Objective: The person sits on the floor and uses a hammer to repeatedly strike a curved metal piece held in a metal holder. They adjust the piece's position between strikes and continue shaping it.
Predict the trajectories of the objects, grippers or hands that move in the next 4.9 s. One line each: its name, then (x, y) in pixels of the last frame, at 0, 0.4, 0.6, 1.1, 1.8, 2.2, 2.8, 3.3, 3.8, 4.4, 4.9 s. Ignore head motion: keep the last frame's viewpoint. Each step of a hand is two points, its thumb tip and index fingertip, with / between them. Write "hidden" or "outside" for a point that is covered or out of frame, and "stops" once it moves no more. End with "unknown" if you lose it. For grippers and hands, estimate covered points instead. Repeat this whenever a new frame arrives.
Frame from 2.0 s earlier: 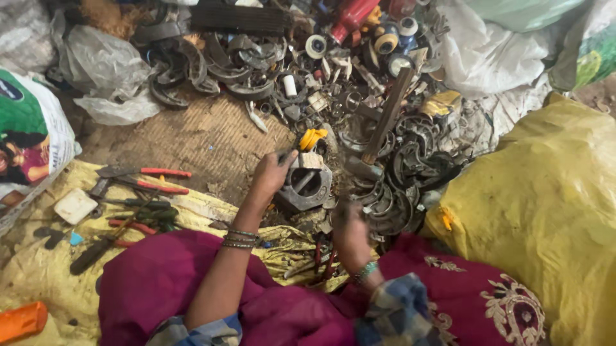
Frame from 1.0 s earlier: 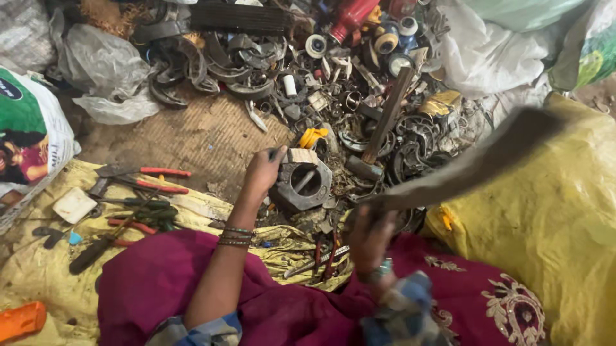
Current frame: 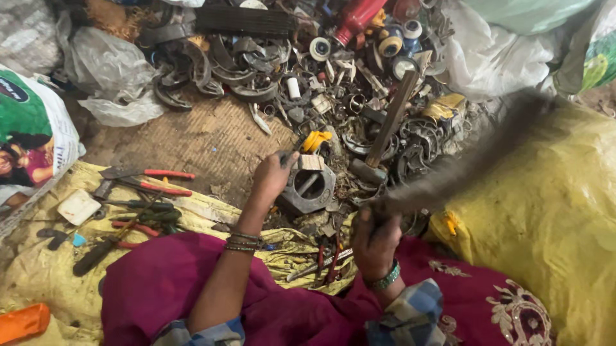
curved machete with dark handle: (454, 175) (369, 145) (480, 209) (422, 159) (320, 173) (326, 172) (334, 159) (314, 175) (391, 172) (338, 185) (329, 186)
curved metal brake shoe with tan lining: (303, 161) (302, 161) (302, 161) (299, 158) (290, 169) (290, 161) (297, 164) (294, 165) (301, 164) stops
left hand: (299, 152)/(289, 154) (299, 151)/(289, 156) (299, 152)/(289, 154) (295, 149)/(286, 155) (286, 153)/(283, 148) (287, 157)/(284, 154) (293, 160)/(286, 161) (292, 178)/(284, 151) (292, 179)/(291, 157) (289, 179)/(288, 160) (285, 179)/(283, 163)
right hand: (366, 214)/(369, 210) (351, 211)/(354, 207) (368, 209)/(363, 212) (363, 205)/(370, 198) (319, 222)/(325, 214) (320, 219)/(324, 217) (323, 219)/(329, 212) (316, 224)/(324, 222) (350, 217)/(353, 209) (331, 221)/(338, 212) (327, 217)/(332, 214)

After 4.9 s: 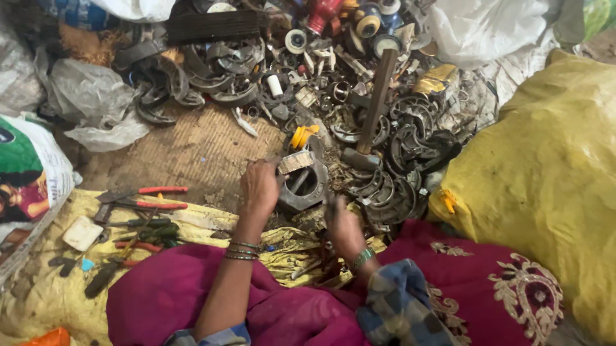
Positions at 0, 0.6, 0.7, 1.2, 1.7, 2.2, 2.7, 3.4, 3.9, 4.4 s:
curved machete with dark handle: (327, 178) (323, 173) (328, 175) (326, 183) (322, 186) (322, 187) (321, 184) (301, 156) (322, 161) (328, 168)
curved metal brake shoe with tan lining: (294, 162) (299, 166) (301, 167) (303, 171) (303, 177) (271, 149) (276, 149) (290, 157) (294, 156) (296, 158)
left hand: (282, 177)/(278, 161) (287, 179)/(302, 161) (291, 182)/(302, 164) (313, 210)/(304, 166) (314, 195)/(295, 156) (258, 151)/(253, 147) (262, 150)/(263, 147) (285, 156)/(284, 157) (288, 154)/(285, 152) (289, 157)/(284, 158)
right hand: (329, 208)/(334, 205) (318, 205)/(329, 198) (321, 209)/(324, 213) (314, 217)/(318, 216) (310, 227)/(313, 224) (308, 224)/(312, 223) (309, 222)/(313, 221) (313, 219)/(322, 207) (326, 218)/(330, 215) (322, 218)/(328, 214)

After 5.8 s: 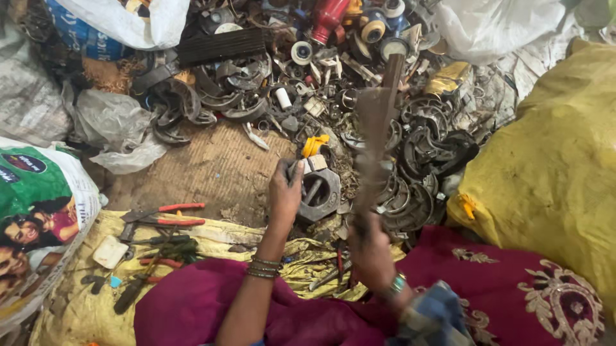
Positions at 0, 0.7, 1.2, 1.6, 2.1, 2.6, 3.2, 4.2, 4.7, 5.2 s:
curved machete with dark handle: (371, 163) (336, 178) (319, 177) (304, 174) (329, 170) (340, 157) (358, 151) (349, 153) (332, 156) (350, 160)
curved metal brake shoe with tan lining: (306, 165) (292, 162) (285, 162) (273, 169) (286, 166) (287, 169) (289, 171) stops
left hand: (301, 165)/(294, 167) (280, 162)/(279, 164) (268, 159)/(272, 160) (261, 163)/(266, 164) (285, 182)/(272, 166) (279, 184)/(272, 170) (273, 184)/(271, 169) (274, 183)/(275, 178) (279, 183)/(274, 170) (282, 183)/(280, 164)
right hand: (353, 229)/(360, 215) (338, 228)/(346, 217) (328, 233)/(337, 222) (332, 237)/(338, 232) (340, 223)/(343, 218) (348, 220)/(354, 211) (351, 220)/(357, 212) (350, 219)/(356, 208) (340, 215)/(347, 210) (345, 221)/(351, 212)

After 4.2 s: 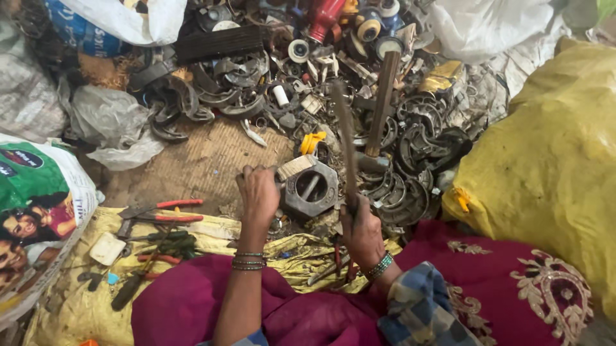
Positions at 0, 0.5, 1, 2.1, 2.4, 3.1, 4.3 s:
curved machete with dark handle: (347, 149) (331, 153) (348, 157) (331, 174) (344, 161) (328, 168) (334, 164)
left hand: (272, 179)/(273, 174) (277, 179)/(272, 167) (281, 179)/(279, 161) (271, 182)/(270, 167) (270, 181)/(271, 169) (296, 167)/(293, 155) (297, 166)/(295, 162)
right hand: (348, 215)/(354, 204) (338, 211)/(346, 206) (343, 217)/(349, 209) (337, 219)/(347, 210) (339, 212)/(345, 205) (332, 217)/(340, 215) (342, 216)/(350, 208)

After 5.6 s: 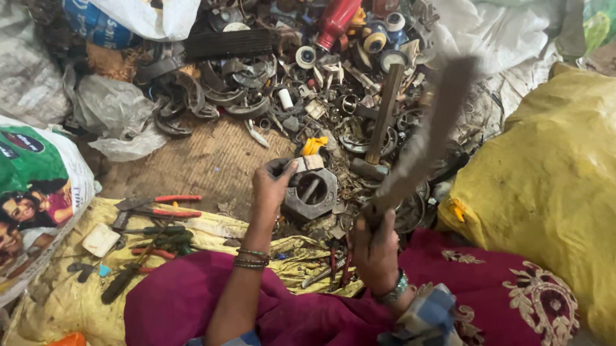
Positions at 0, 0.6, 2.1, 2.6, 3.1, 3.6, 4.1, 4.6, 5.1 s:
curved machete with dark handle: (419, 159) (434, 158) (364, 149) (347, 155) (334, 167) (319, 169) (329, 176) (331, 177) (316, 179)
curved metal brake shoe with tan lining: (299, 164) (305, 169) (293, 162) (286, 161) (280, 164) stops
left hand: (296, 165)/(292, 164) (306, 169)/(302, 168) (281, 160)/(274, 164) (272, 158)/(274, 162) (263, 160)/(267, 162) (264, 158)/(268, 160) (267, 160)/(270, 163) (266, 165)/(268, 168) (265, 159)/(267, 161)
right hand: (361, 222)/(364, 214) (363, 219)/(369, 209) (353, 221)/(359, 209) (347, 225)/(349, 217) (337, 233)/(339, 225) (335, 233)/(339, 227) (335, 231)/(340, 226) (339, 230)/(341, 217) (321, 227)/(332, 220)

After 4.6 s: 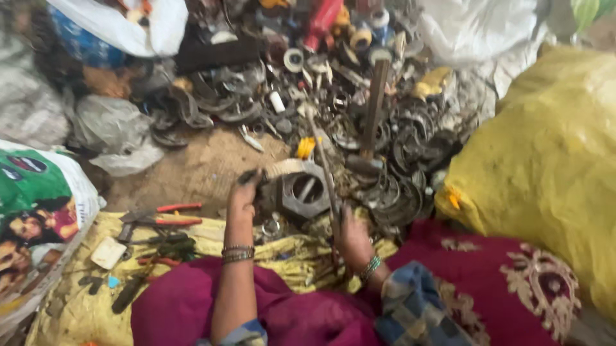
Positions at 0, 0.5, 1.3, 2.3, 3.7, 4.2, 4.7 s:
curved machete with dark handle: (326, 173) (314, 177) (330, 171) (374, 173) stops
left hand: (264, 167)/(266, 170) (262, 162)/(264, 163) (294, 162)/(282, 151) (348, 210)/(344, 189) (426, 246)/(412, 220) (452, 244)/(456, 237) (436, 263)/(452, 238)
right hand: (340, 226)/(340, 212) (323, 225)/(334, 217) (335, 194)/(346, 179) (316, 194)/(311, 171) (324, 179)/(327, 171) (320, 177)/(317, 168) (371, 70)/(362, 73)

